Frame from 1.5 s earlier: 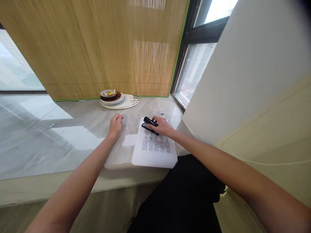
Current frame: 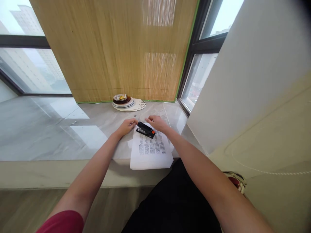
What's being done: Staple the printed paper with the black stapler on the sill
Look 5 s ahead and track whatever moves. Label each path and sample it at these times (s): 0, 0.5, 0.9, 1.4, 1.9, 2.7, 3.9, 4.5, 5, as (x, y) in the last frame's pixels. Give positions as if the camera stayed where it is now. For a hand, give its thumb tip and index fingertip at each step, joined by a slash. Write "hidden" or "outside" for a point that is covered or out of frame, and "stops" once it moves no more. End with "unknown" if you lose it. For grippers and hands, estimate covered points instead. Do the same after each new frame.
black stapler: (146, 130) (149, 127) (153, 128) (152, 127) (151, 127) (154, 121) (158, 132) stops
small strip of staples: hidden hidden hidden hidden hidden hidden (141, 120) (170, 117) (170, 118)
left hand: (138, 124)/(139, 126) (144, 133)/(146, 128) (145, 133)/(146, 126) (146, 135)/(142, 121) (128, 117)/(133, 116) (131, 120)/(131, 118) (140, 119)/(138, 114) (135, 117)/(134, 116) (133, 121)/(134, 121)
right hand: (146, 120)/(148, 124) (154, 133)/(152, 128) (163, 130)/(156, 128) (160, 129)/(155, 124) (152, 129)/(151, 127) (152, 124)/(151, 118) (144, 119)/(143, 118) (170, 118)/(169, 117) (161, 118)/(160, 119)

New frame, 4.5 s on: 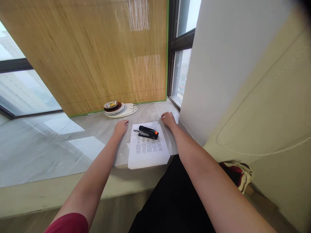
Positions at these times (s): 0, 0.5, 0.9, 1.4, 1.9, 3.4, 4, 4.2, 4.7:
black stapler: (148, 133) (148, 133) (148, 134) (149, 135) (149, 135) (126, 136) stops
printed white paper: (148, 146) (148, 146) (148, 146) (148, 146) (148, 146) (148, 146) (135, 150) (132, 153) (149, 146)
small strip of staples: hidden (126, 125) (133, 130) (134, 132) hidden hidden hidden hidden hidden
small strip of staples: (162, 117) (143, 121) (122, 124) stops
left hand: (127, 123)/(126, 121) (124, 127)/(125, 126) (133, 131)/(134, 128) (137, 134)/(138, 132) (138, 134)/(138, 133) (127, 130)/(130, 128) (110, 130)/(112, 127) (104, 131)/(106, 128) (136, 135)/(137, 131)
right hand: (162, 118)/(161, 117) (151, 120)/(151, 121) (145, 136)/(146, 133) (146, 136)/(146, 132) (146, 136)/(145, 132) (154, 121)/(155, 122) (131, 126)/(130, 123) (127, 129)/(125, 124) (153, 123)/(151, 119)

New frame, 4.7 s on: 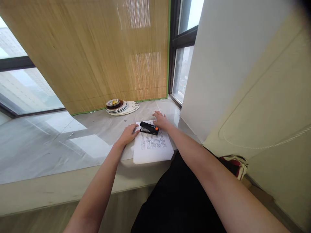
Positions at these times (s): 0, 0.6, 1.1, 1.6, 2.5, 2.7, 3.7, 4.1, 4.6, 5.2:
black stapler: (149, 129) (146, 127) (148, 127) (147, 126) (146, 123) (147, 127) stops
small strip of staples: hidden hidden hidden hidden hidden hidden (155, 113) (165, 118) stops
small strip of staples: (125, 120) (125, 120) (125, 120) hidden hidden hidden hidden hidden (132, 127) (137, 127)
left hand: (139, 131)/(140, 128) (141, 133)/(140, 127) (142, 133)/(137, 124) (134, 122)/(130, 119) (125, 120)/(127, 117) (128, 119)/(131, 117) (123, 118)/(125, 118) (127, 123)/(127, 119) (132, 126)/(133, 125) (138, 128)/(138, 127)
right hand: (154, 120)/(152, 116) (150, 131)/(149, 129) (154, 127)/(151, 124) (148, 129)/(146, 126) (148, 127)/(146, 122) (148, 131)/(147, 127) (154, 114)/(152, 113) (166, 118)/(164, 118) (166, 116)/(163, 115) (149, 133)/(149, 127)

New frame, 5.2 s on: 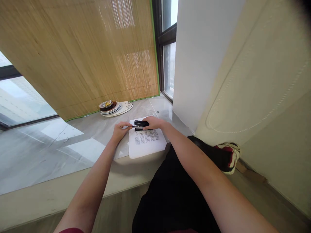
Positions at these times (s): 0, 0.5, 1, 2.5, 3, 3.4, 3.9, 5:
black stapler: (143, 125) (143, 125) (142, 125) (161, 116) (156, 116) (153, 117) stops
left hand: (132, 127)/(132, 126) (133, 127)/(133, 125) (133, 127)/(133, 126) (138, 132)/(140, 128) stops
right hand: (144, 130)/(143, 124) (145, 129)/(144, 125) (141, 128)/(139, 123) (161, 118)/(157, 115) (154, 119)/(150, 115) stops

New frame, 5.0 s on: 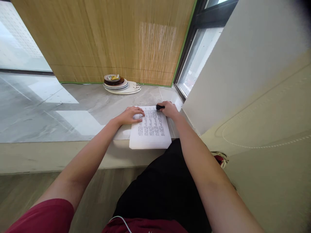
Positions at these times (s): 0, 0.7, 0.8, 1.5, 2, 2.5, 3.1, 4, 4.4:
black stapler: (161, 107) (162, 106) (166, 106) (155, 112) (152, 113) stops
printed white paper: (150, 127) (150, 127) (150, 127) (150, 127) (150, 127) (136, 132) (151, 129) stops
left hand: (143, 121)/(145, 117) (142, 121)/(144, 117) (143, 120)/(144, 117) (131, 108)/(135, 109) (127, 106)/(130, 107) (112, 101)/(116, 101) (141, 116)/(141, 112) stops
right hand: (161, 110)/(156, 105) (163, 108)/(159, 103) (167, 107)/(164, 104) (151, 110)/(151, 108) (153, 106)/(154, 103) (138, 107)/(136, 102) (152, 104)/(154, 108) (160, 114)/(159, 112) (153, 113)/(153, 109)

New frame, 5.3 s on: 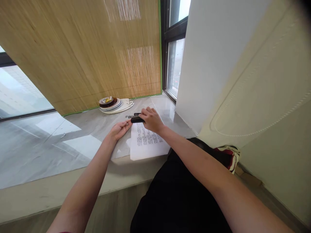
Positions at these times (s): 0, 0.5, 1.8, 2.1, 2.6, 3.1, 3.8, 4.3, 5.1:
black stapler: (139, 118) (147, 125) (147, 125) (147, 125) (147, 125) (147, 124) (146, 124) (146, 124) (151, 118)
small strip of staples: (127, 116) hidden hidden (127, 118) (132, 119) (137, 121) hidden hidden hidden
small strip of staples: hidden (130, 123) (160, 111) (161, 111) (161, 111) (163, 111) (163, 111) (163, 111) hidden
left hand: (126, 122)/(130, 117) (131, 123)/(131, 116) (126, 121)/(130, 119) (127, 120)/(129, 120) (134, 121)/(133, 118) (137, 124)/(137, 120) (138, 125)/(138, 124) (137, 125)/(137, 125) (141, 123)/(139, 118)
right hand: (143, 119)/(140, 119) (138, 124)/(139, 118) (163, 113)/(159, 109) (163, 113)/(159, 111) (152, 111)/(151, 113) (145, 128)/(143, 121) (146, 127)/(143, 123) (145, 126)/(143, 122) (151, 120)/(147, 116)

